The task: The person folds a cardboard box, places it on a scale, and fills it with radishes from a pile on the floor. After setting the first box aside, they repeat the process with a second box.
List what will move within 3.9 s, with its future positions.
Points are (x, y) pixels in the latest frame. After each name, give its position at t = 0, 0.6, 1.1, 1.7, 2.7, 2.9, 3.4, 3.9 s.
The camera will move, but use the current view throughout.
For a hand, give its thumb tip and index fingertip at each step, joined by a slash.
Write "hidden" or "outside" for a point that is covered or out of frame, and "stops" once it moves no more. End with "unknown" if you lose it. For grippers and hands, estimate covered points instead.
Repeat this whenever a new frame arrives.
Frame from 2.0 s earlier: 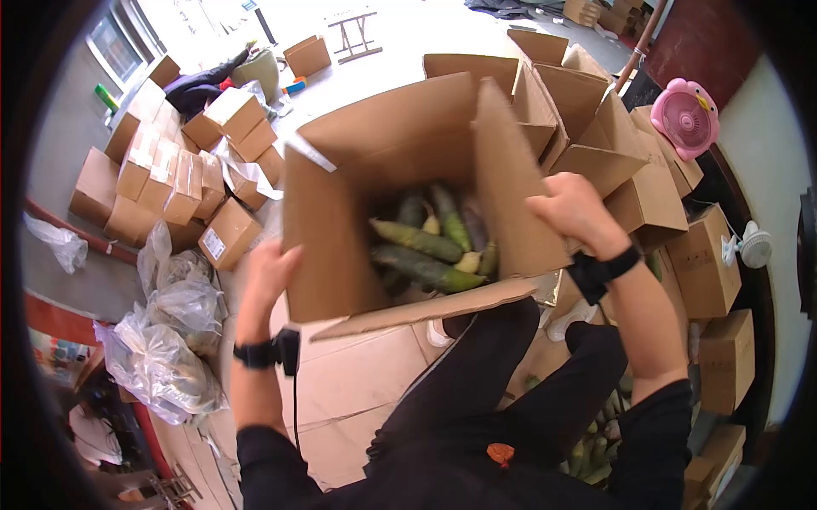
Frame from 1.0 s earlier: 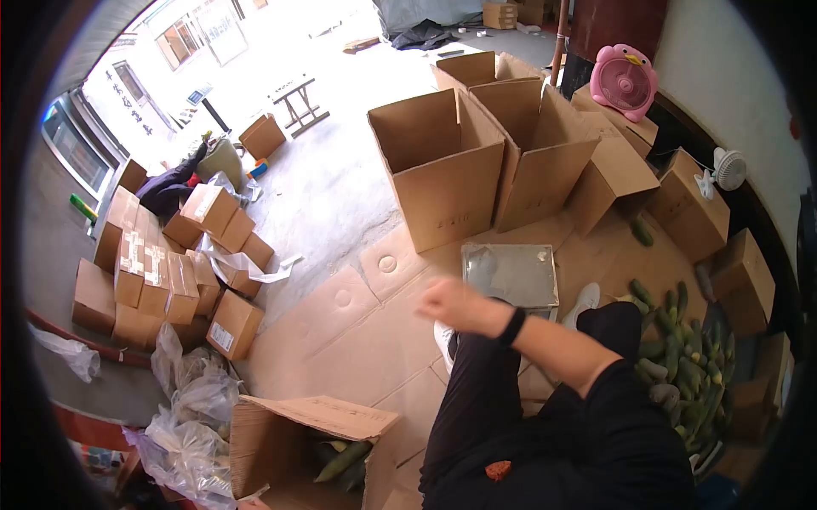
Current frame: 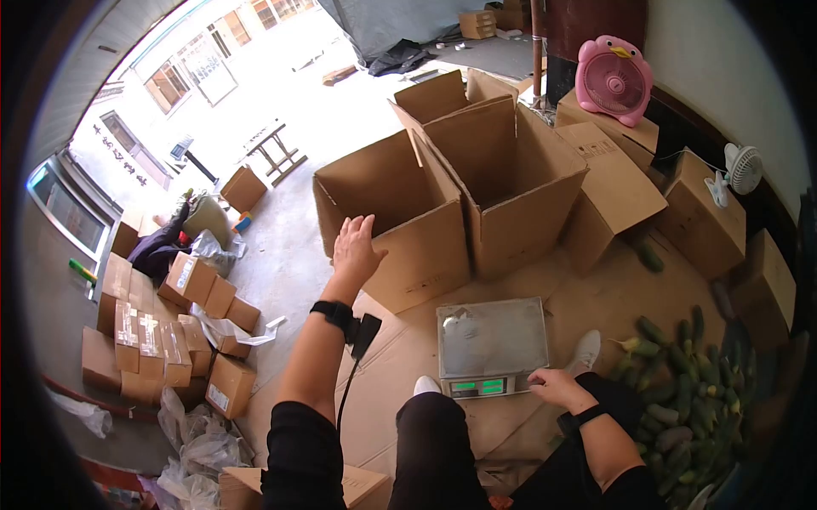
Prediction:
tall open cardboard box: (393, 223) (386, 223) (326, 286) (422, 295) (456, 270) (451, 269) (503, 298) (514, 269)
left hand: (382, 250)/(372, 216) (375, 246)/(363, 241) (290, 326)/(284, 317) (388, 438)/(376, 430) (452, 362)/(444, 355) (447, 360)/(441, 355) (491, 404)/(489, 400) (521, 354)/(518, 349)
right hand: (532, 389)/(531, 381) (529, 381)/(528, 372) (522, 387)/(522, 378) (502, 418)/(498, 411) (485, 357)/(483, 352) (489, 355)/(488, 349) (524, 384)/(520, 381) (540, 352)/(534, 347)

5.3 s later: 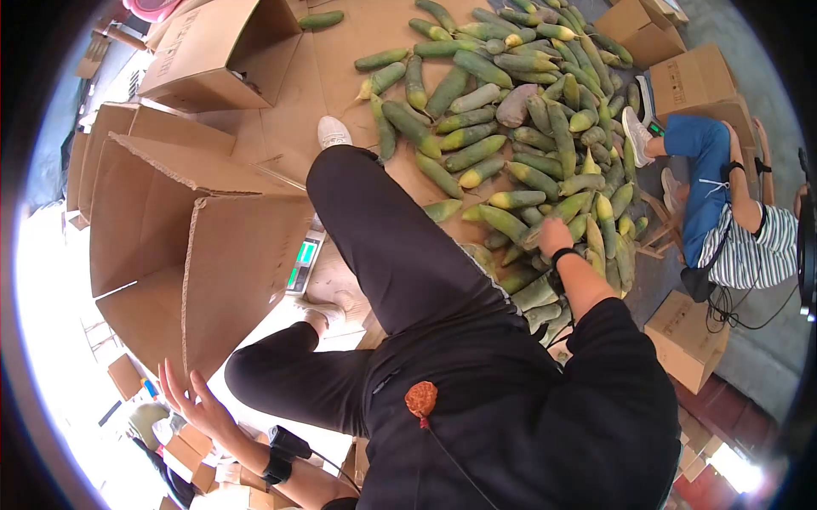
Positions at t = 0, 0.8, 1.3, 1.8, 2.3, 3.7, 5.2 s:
tall open cardboard box: (192, 249) (185, 239) (170, 253) (160, 264) (150, 256) (195, 248) (170, 257)
dusty green radish: hidden (550, 214) (475, 116) (71, 248) hidden hidden hidden
green radish with pale tip: hidden hidden hidden hidden hidden (566, 237) (308, 99)
left hand: (191, 372)/(167, 360) (195, 366)/(182, 363) (195, 367)/(188, 378) (196, 371)/(187, 378) (197, 373)/(183, 371) (198, 357)/(185, 360) (195, 362)/(189, 373)
right hand: (543, 234)/(544, 230) (534, 232)/(528, 226) (521, 114)/(525, 89) (75, 252)/(64, 197) (178, 299)/(175, 297) (542, 256)/(553, 241) (363, 161)/(345, 139)

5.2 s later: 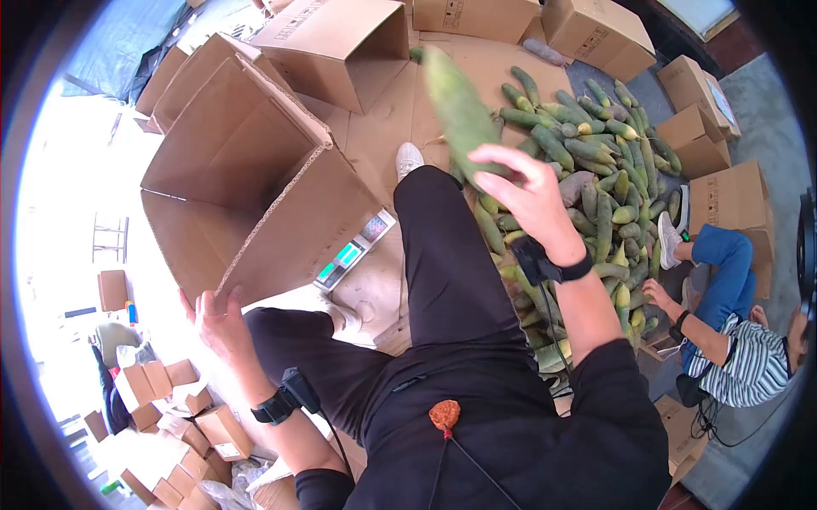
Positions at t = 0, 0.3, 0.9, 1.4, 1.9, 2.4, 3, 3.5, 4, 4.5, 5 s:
tall open cardboard box: (255, 191) (250, 195) (266, 194) (276, 203) (275, 204) (275, 201) (272, 193) (248, 187) (230, 196) (244, 196) (276, 195)
green radish with pale tip: (462, 121) (241, 144) hidden hidden hidden hidden hidden hidden hidden hidden hidden
thick green radish with yellow root: (555, 349) (555, 349) (555, 349) (555, 349) (547, 354) (542, 337) (545, 285) (342, 106) (220, 162) hidden hidden
left hand: (233, 292)/(222, 299) (234, 292)/(222, 300) (233, 289)/(222, 294) (238, 286)/(223, 286) (230, 286)/(216, 281) (235, 285)/(221, 285) (233, 289)/(220, 291) (232, 291)/(221, 297) (233, 288)/(219, 300) (238, 289)/(223, 299) (238, 287)/(226, 292)
right hand: (484, 180)/(476, 160) (271, 173)/(256, 166) (378, 150)/(367, 149) (579, 285)/(580, 284) (565, 344)/(576, 347) (549, 324)/(564, 320) (562, 270)/(569, 270) (533, 84)/(539, 63) (196, 131)/(215, 102) (241, 162)/(235, 167) (550, 225)/(549, 225)

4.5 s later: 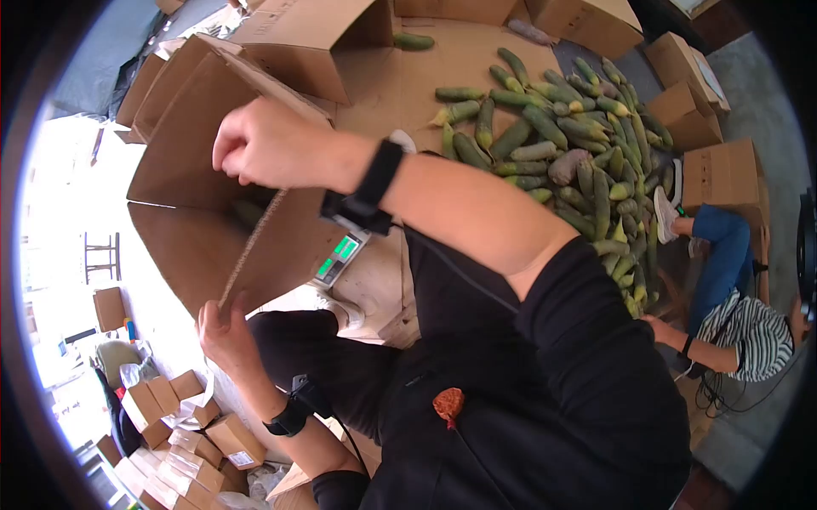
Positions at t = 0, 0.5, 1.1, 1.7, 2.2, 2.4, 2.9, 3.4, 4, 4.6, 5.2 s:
tall open cardboard box: (236, 198) (270, 194) (269, 194) (269, 188) (252, 179) (246, 178) (228, 195) (248, 181) (264, 190) (264, 185) (247, 178)
long green radish with thin root: hidden hidden (512, 303) (507, 290) (523, 298) (528, 269) (462, 61) (237, 230) hidden hidden (271, 212)
large green radish: (538, 274) (538, 274) (538, 274) (538, 274) (538, 274) (538, 274) (538, 274) (538, 274) (538, 274) (523, 258) hidden
right hand: (232, 160)/(225, 166) (551, 205)/(551, 205) (523, 301)/(523, 298) (512, 300)/(513, 296) (523, 314)/(526, 304) (536, 278)/(539, 266) (537, 76)/(542, 53) (244, 230)/(243, 218) (509, 156)/(507, 153) (526, 268)/(534, 245) (524, 280)/(525, 265)

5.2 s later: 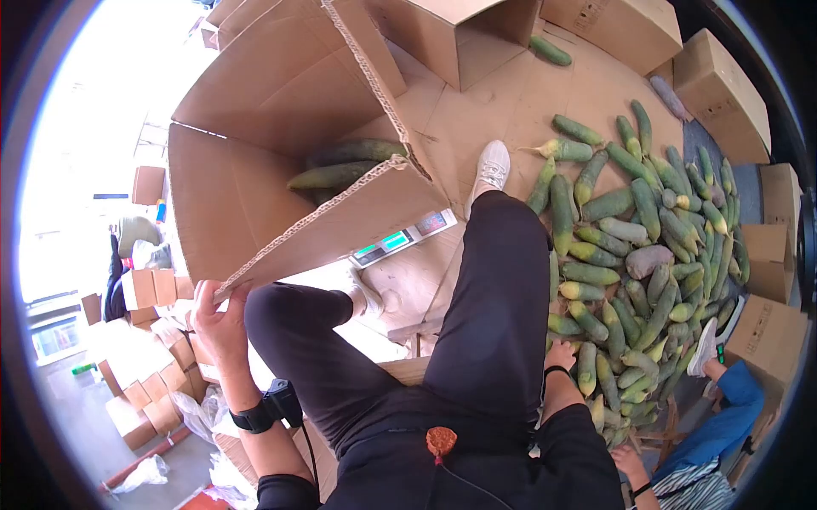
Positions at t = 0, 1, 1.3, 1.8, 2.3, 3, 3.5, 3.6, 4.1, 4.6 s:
tall open cardboard box: (300, 153) (286, 149) (271, 154) (258, 171) (258, 163) (315, 178) (321, 180) (322, 182) (324, 177) (319, 175)
large green radish: hidden hidden (576, 351) (656, 188) (231, 148) hidden hidden hidden hidden hidden
small pale green radish: hidden hidden hidden hidden hidden hidden (588, 358) (586, 359) (589, 352) (519, 355)
right hand: (549, 356)/(558, 341) (538, 357)/(545, 350) (568, 353)/(585, 338) (721, 254)/(746, 193) (257, 179)/(254, 112) (601, 242)/(599, 231) (572, 376)/(575, 373) (571, 372)/(575, 371) (575, 362)/(595, 348) (570, 364)/(578, 352)

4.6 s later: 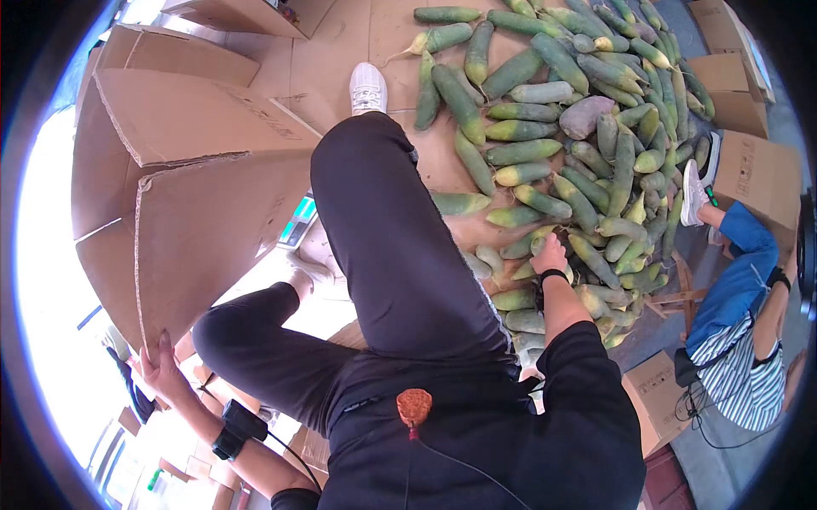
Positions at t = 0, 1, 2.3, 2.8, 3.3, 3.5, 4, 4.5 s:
tall open cardboard box: (179, 204) (177, 200) (150, 224) (162, 219) (169, 215) (170, 207) (170, 203) (167, 197)
green radish: hidden (551, 278) (83, 285) hidden hidden hidden hidden hidden
right hand: (540, 255)/(545, 240) (537, 272)/(536, 266) (107, 299)/(64, 267) (369, 163)/(363, 143) (546, 297)/(550, 284) (533, 329)/(534, 315) (528, 304)/(527, 292) (542, 295)/(542, 289)

